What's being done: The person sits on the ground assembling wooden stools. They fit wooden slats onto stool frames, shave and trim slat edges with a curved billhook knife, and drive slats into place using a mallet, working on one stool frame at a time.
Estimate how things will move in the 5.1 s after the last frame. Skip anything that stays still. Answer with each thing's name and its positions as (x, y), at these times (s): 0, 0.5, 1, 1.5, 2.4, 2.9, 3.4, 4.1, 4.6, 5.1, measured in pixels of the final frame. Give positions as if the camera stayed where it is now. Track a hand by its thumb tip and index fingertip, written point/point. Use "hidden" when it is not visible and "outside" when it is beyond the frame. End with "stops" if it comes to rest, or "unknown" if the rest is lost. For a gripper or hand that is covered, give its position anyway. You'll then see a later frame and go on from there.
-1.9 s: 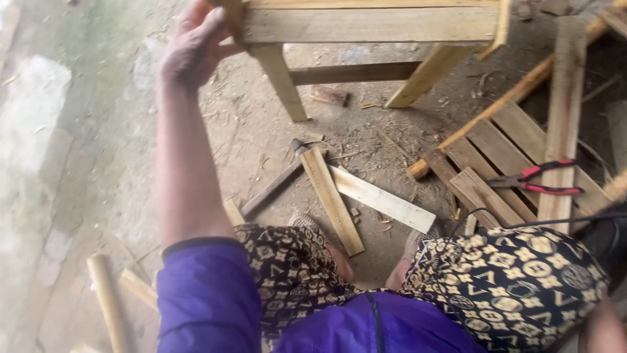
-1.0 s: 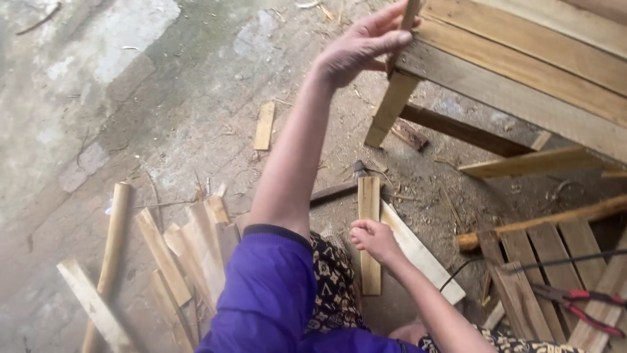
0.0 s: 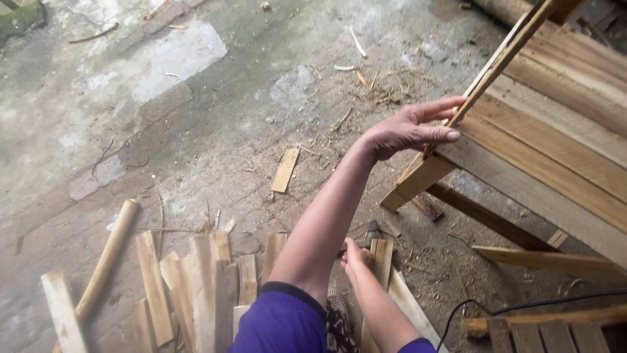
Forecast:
wide wooden slat: (490, 74) (497, 69) (495, 68) (490, 69) (490, 68) (488, 74) (479, 78) (487, 77) (490, 68) (541, 74)
hammer with wooden handle: (345, 251) (351, 265) (364, 283) (371, 273) (397, 284) (399, 293) stops
left hand: (458, 133)/(466, 95) (461, 138)/(466, 101) (460, 138)/(465, 102) (455, 137)/(464, 100) (461, 136)/(465, 100) (455, 138)/(463, 101) (453, 134)/(464, 102) (454, 131)/(461, 103) (445, 147)/(458, 123) (435, 145)/(450, 103)
right hand: (348, 239)/(359, 249) (365, 253)/(365, 255) (377, 258)/(378, 260) (374, 253)/(378, 249) (405, 251)/(409, 255) (412, 269)/(412, 269) (411, 278)/(411, 285) (447, 129)/(471, 118) (457, 108)/(472, 96) (485, 108)/(477, 118)

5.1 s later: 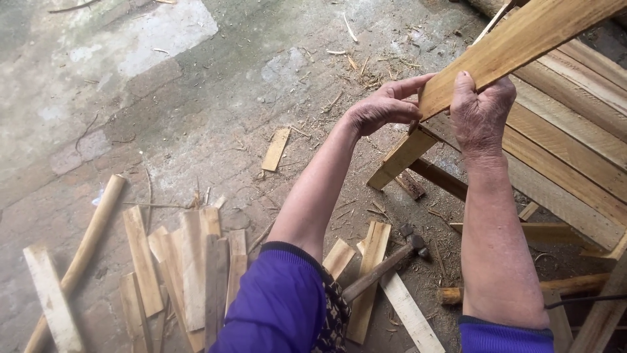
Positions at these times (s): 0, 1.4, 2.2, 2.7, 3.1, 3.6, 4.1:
wide wooden slat: (519, 44) (503, 50) (476, 44) (464, 58) (463, 55) (461, 56) (462, 52)
left hand: (419, 116)/(435, 75) (417, 122)/(442, 85) (439, 112)/(450, 83) (433, 120)/(448, 81) (438, 111)/(449, 76) (438, 108)/(449, 75) (445, 107)/(453, 69)
right hand: (467, 77)/(459, 86) (474, 75)/(483, 55) (455, 72)/(467, 43) (432, 59)/(467, 29) (434, 61)/(459, 37) (436, 98)/(466, 75) (365, 252)/(388, 249)

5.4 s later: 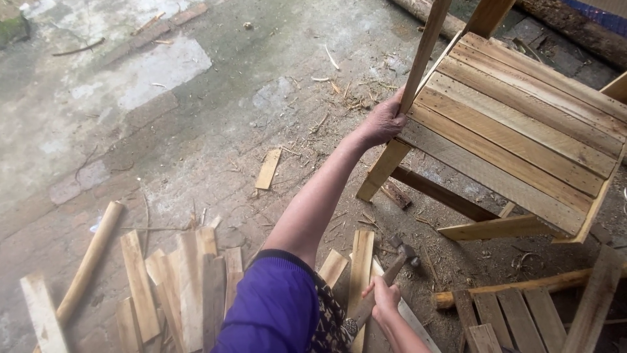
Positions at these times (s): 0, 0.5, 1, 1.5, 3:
wide wooden slat: (424, 54) (421, 55) (420, 55) (414, 63) (402, 78)
hammer with wooden handle: (382, 286) (396, 278) (458, 235) (516, 169) (372, 262)
left hand: (404, 115)/(415, 79) (402, 113)/(412, 79) (401, 113)/(411, 78) (398, 113)/(408, 78) (401, 113)/(424, 98)
right hand: (374, 286)/(378, 285) (381, 277)/(390, 275) (431, 243)/(446, 241) (491, 191)/(520, 173) (361, 285)/(363, 266)

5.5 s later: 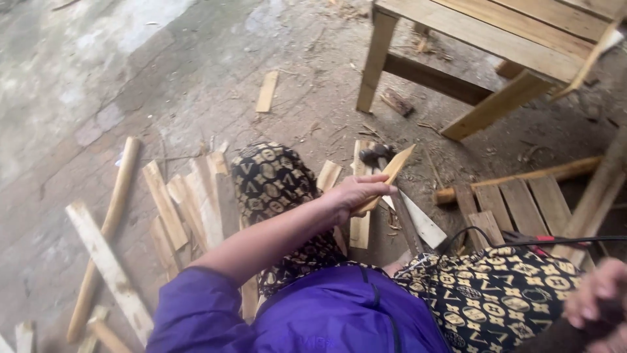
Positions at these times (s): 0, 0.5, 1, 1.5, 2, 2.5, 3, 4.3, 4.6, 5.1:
wide wooden slat: (387, 176) (421, 182) (457, 194) (490, 196) (469, 178) (463, 164) (458, 169) (346, 126) (337, 130) (329, 120)
curved billhook knife: (593, 324) (553, 229) (561, 244) (573, 225) (545, 201) (488, 214) (481, 216) (383, 168) (372, 164) (366, 161)
left hand: (392, 191)/(393, 180) (437, 202)/(408, 183) (409, 250)/(419, 193) (415, 252)/(421, 187) (476, 176)/(486, 165) (464, 164)/(470, 157) (458, 173)/(463, 162) (348, 126)/(348, 117) (331, 131)/(337, 119) (328, 117)/(332, 110)
right hand: (596, 347)/(607, 293) (542, 218)/(526, 225) (549, 215)/(548, 199) (562, 188)/(572, 188) (522, 176)/(530, 173) (488, 185)/(485, 173) (480, 189)/(487, 167) (367, 135)/(366, 104) (357, 134)/(353, 102) (349, 132)/(349, 106)

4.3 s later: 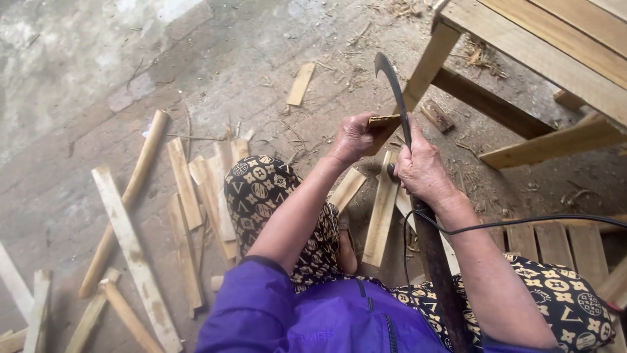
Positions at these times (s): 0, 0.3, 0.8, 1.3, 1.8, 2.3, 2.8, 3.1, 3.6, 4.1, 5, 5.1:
wide wooden slat: (382, 132) (372, 134) (364, 122) (358, 126) (354, 125) (350, 129) stops
curved billhook knife: (417, 186) (405, 178) (399, 174) (396, 189) (399, 186) (396, 195) (392, 194) (407, 157) (400, 175) (391, 192) (405, 164) (386, 194)
left hand: (384, 132)/(386, 123) (364, 134)/(373, 122) (363, 119)/(369, 112) (367, 113)/(360, 112) (356, 119)/(358, 112) (349, 122)/(349, 117) (350, 120)/(349, 116) (350, 117)/(347, 111) (349, 128)/(349, 118) (351, 126)/(350, 118) (349, 122)/(347, 113) (348, 123)/(347, 116)
right hand: (405, 148)/(409, 113) (394, 143)/(394, 108) (384, 140)/(389, 110) (385, 133)/(379, 154) (378, 142)/(371, 142) (377, 156)/(367, 154) (366, 158)/(365, 176) (389, 124)/(378, 127) (377, 137)/(368, 145) (369, 157)/(367, 171) (385, 137)/(375, 139) (365, 164)/(363, 174)

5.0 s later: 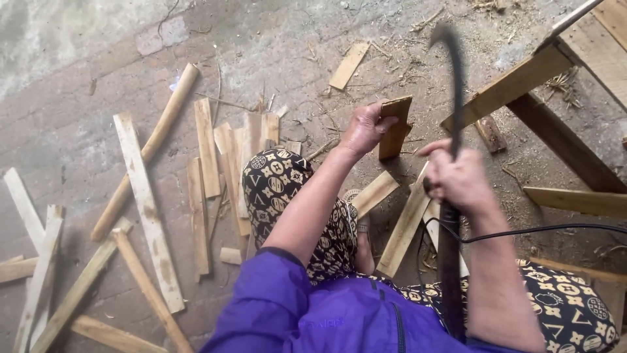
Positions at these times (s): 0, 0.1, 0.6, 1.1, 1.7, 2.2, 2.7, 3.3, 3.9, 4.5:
wide wooden slat: (395, 127) (396, 128) (391, 126) (397, 128) (402, 116) (376, 95) (391, 136) (405, 161) stops
curved billhook knife: (452, 186) (420, 210) (456, 180) (423, 211) (429, 204) (457, 191) (454, 199) (449, 199) (444, 202) (444, 204)
left hand: (398, 121)/(397, 111) (395, 122)/(396, 114) (395, 119)/(396, 111) (401, 121)/(401, 114) (406, 94)/(406, 88) (353, 61)/(353, 61) (347, 83)/(348, 83) (410, 126)/(403, 119) (399, 122)/(399, 132) (397, 141)/(401, 117)
right hand: (437, 151)/(424, 150) (404, 172)/(400, 183) (439, 150)/(425, 147) (409, 176)/(405, 189) (413, 172)/(402, 172) (448, 158)/(438, 150) (438, 168)/(433, 172) (423, 176)/(426, 177) (419, 185)/(419, 185) (421, 177)/(421, 180)

